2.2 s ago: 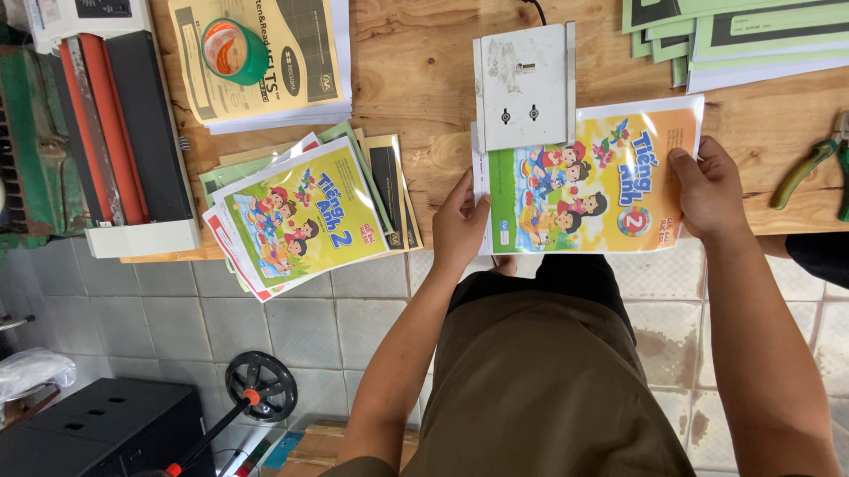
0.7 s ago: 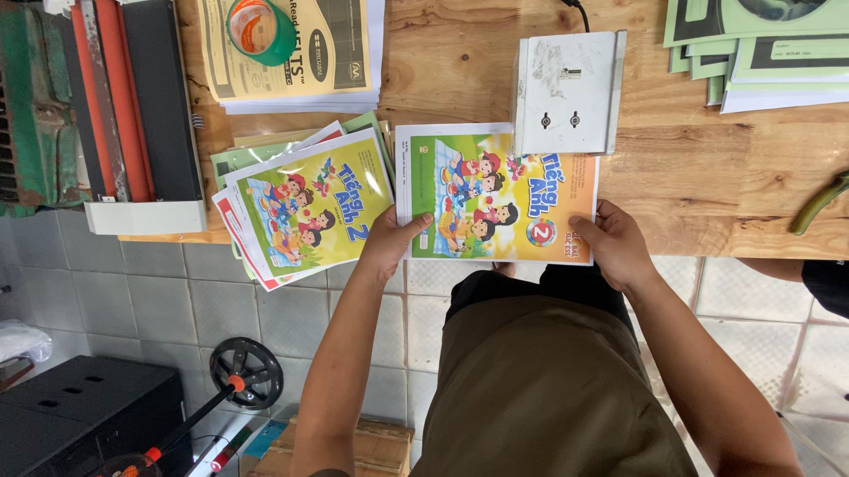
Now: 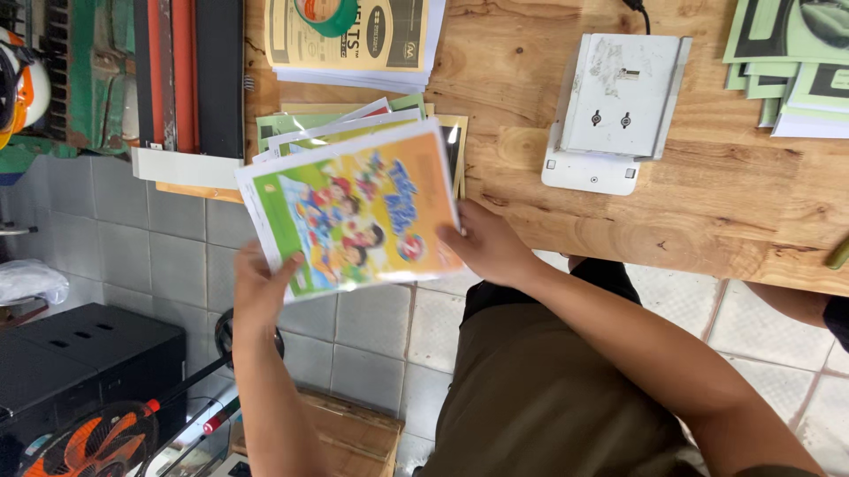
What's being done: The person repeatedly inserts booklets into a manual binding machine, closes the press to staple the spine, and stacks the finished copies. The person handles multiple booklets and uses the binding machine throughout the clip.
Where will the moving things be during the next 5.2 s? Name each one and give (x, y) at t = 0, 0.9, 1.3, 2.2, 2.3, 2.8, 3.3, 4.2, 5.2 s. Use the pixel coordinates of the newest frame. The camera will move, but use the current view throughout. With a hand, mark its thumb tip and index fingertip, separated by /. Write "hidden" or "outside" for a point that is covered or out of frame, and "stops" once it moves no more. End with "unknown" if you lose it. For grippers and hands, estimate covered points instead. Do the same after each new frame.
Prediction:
orange Tiếng Anh 2 booklet: (352, 212) (316, 200) stops
green Speaking IELTS B2 booklet: (799, 27) (799, 27) outside (836, 200) (770, 223) (586, 249) (570, 209) (516, 264) (550, 245)
left hand: (301, 254)/(270, 234) (813, 180)/(828, 151) outside outside/(844, 60) (785, 162)/(776, 149) (539, 263)/(518, 232) (490, 266)/(481, 247) (581, 341)/(497, 278) (511, 275)/(502, 266)
right hand: (444, 232)/(447, 217) outside outside outside outside (748, 284)/(782, 269) (669, 289)/(683, 279) (520, 351)/(493, 289) (601, 299)/(608, 290)

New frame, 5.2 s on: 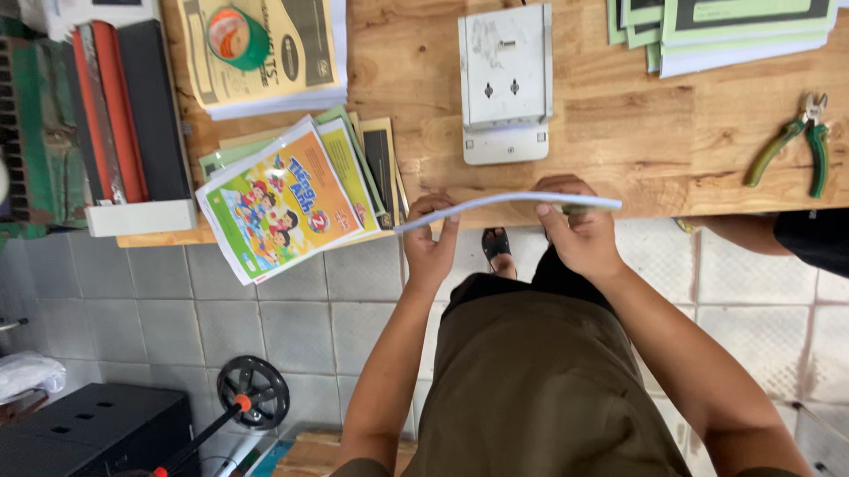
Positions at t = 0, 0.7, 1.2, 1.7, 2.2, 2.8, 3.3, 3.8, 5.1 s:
green Speaking IELTS B2 booklet: (509, 200) (441, 211) (542, 197) (532, 203) (518, 213) (517, 208) (504, 202) (500, 161) (549, 146)
left hand: (457, 211)/(447, 204) (528, 257)/(556, 225) (432, 196)/(429, 187) (453, 213)/(439, 195) (442, 227)/(436, 217) (438, 218)/(434, 210) (431, 213)/(428, 210) (434, 164)/(430, 164) (481, 150)/(450, 126)
right hand: (541, 208)/(545, 197) (530, 227)/(529, 211) (630, 212)/(634, 197) (613, 207)/(631, 174) (604, 213)/(646, 174) (608, 212)/(638, 176) (597, 204)/(595, 198) (579, 142)/(574, 145) (631, 127)/(625, 119)

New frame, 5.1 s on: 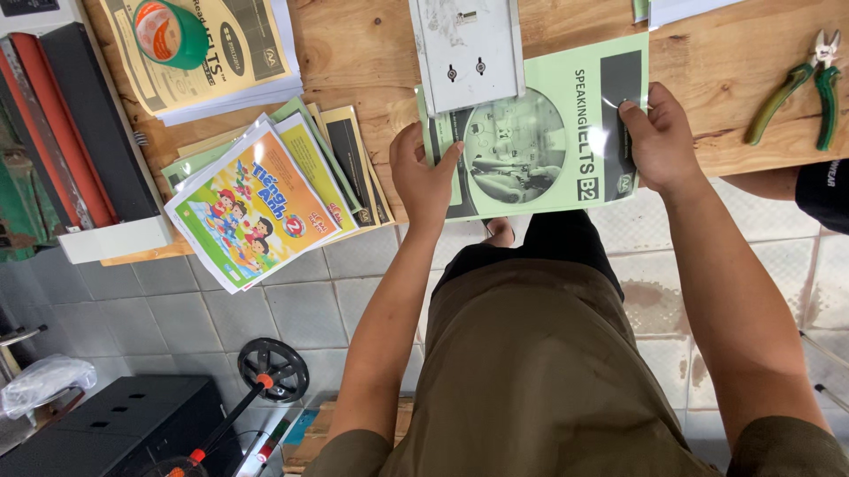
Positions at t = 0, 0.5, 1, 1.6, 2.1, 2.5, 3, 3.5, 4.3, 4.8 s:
green Speaking IELTS B2 booklet: (533, 133) (543, 130) (546, 151) (553, 127) (535, 164) (459, 190) (440, 151) (435, 152) (262, 201) (262, 201)
left hand: (460, 144)/(423, 120) (464, 137)/(425, 116) (459, 167)/(426, 142) (453, 141)/(426, 115) (461, 197)/(461, 189) (390, 217)/(387, 206) (372, 178)/(363, 169) (365, 177)/(356, 161) (180, 263)/(88, 291) (624, 122)/(621, 71)
right hand: (622, 102)/(615, 93) (629, 94)/(620, 87) (628, 119)/(621, 112) (634, 93)/(625, 84) (614, 130)/(602, 119) (523, 202)/(526, 177) (506, 159)/(509, 144) (502, 156)/(517, 133) (356, 244)/(356, 191) outside

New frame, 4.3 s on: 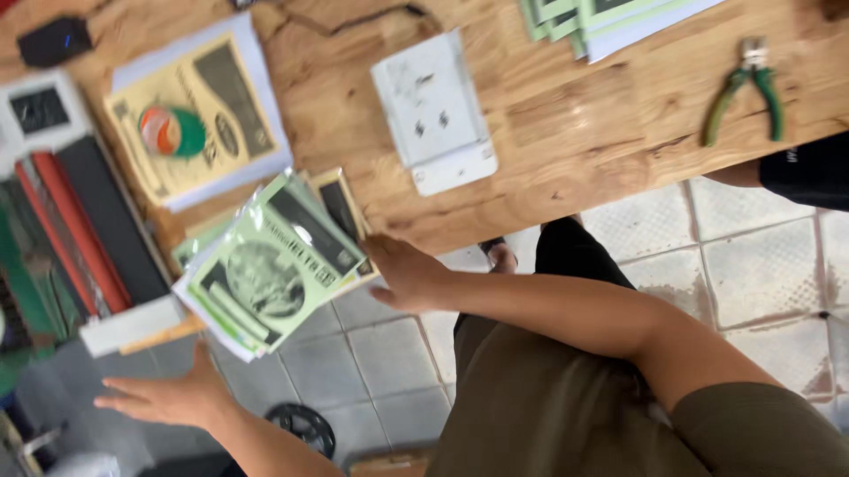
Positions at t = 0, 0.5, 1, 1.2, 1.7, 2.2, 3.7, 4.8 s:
green Speaking IELTS B2 booklet: (637, 9) (637, 9) outside outside outside (553, 140) (407, 302) (469, 289)
left hand: (201, 337)/(116, 377) (605, 133)/(592, 88) outside outside (554, 100)/(550, 95) (460, 225)/(424, 201) (510, 265)/(416, 234) (423, 278)/(418, 269)
right hand: (371, 290)/(363, 238) outside outside outside (646, 133)/(640, 142) (635, 153)/(645, 134) (435, 302)/(394, 233) (520, 247)/(517, 232)

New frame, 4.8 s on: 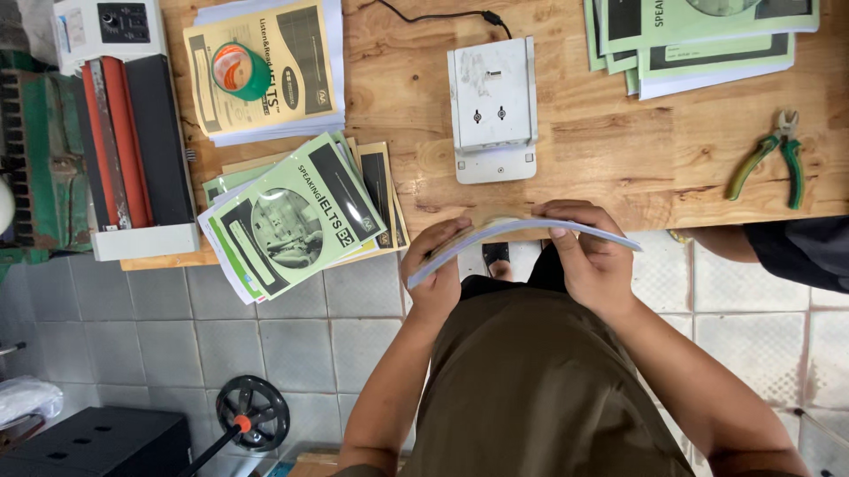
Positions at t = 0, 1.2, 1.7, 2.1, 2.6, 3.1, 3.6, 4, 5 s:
green Speaking IELTS B2 booklet: (520, 229) (451, 232) (527, 201) (518, 215) (512, 206) (507, 207) (509, 206) (513, 213) (498, 176)
left hand: (454, 242)/(451, 232) (535, 252)/(541, 244) (437, 217)/(438, 203) (446, 226)/(437, 214) (439, 227)/(430, 216) (434, 227)/(428, 216) (433, 227)/(429, 218) (435, 231)/(432, 226) (435, 179)/(431, 182)
right hand: (555, 230)/(554, 216) (533, 243)/(526, 217) (617, 217)/(621, 204) (596, 214)/(623, 180) (594, 204)/(600, 186) (594, 205)/(612, 174) (596, 203)/(606, 180) (602, 215)/(603, 207) (575, 151)/(572, 154)

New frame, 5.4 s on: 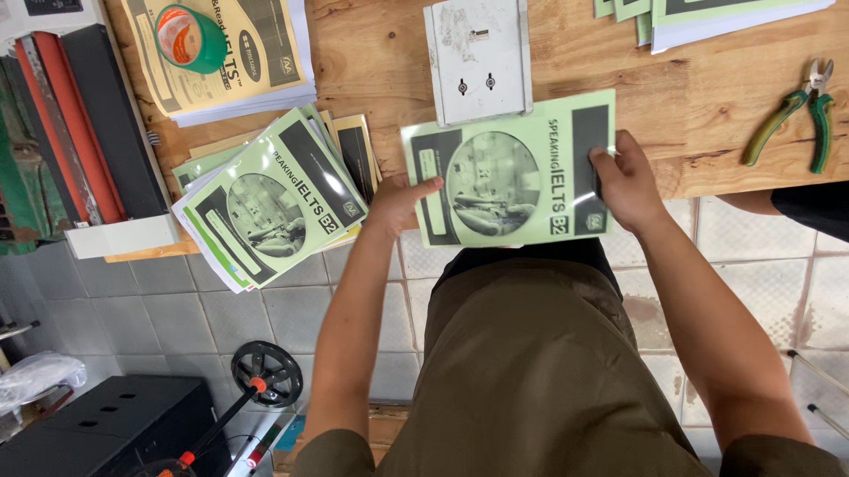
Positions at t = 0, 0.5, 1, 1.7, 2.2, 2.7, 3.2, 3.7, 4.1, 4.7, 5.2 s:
green Speaking IELTS B2 booklet: (511, 171) (549, 143) (558, 139) (535, 189) (496, 173) (489, 160) (439, 232) (243, 178) stops
left hand: (441, 180)/(438, 180) (468, 150)/(432, 137) (472, 151)/(456, 135) (466, 226)/(464, 211) (429, 206)/(425, 192) (420, 196)/(418, 183) (363, 277)/(361, 264) (164, 298)/(100, 321) (569, 187)/(571, 171) outside outside
right hand: (592, 145)/(589, 141) (635, 108)/(632, 102) (642, 105)/(639, 98) (610, 145)/(598, 138) (572, 167)/(567, 165) (562, 153)/(556, 149) (513, 219)/(502, 202) (424, 226)/(417, 198) (773, 18)/outside outside outside

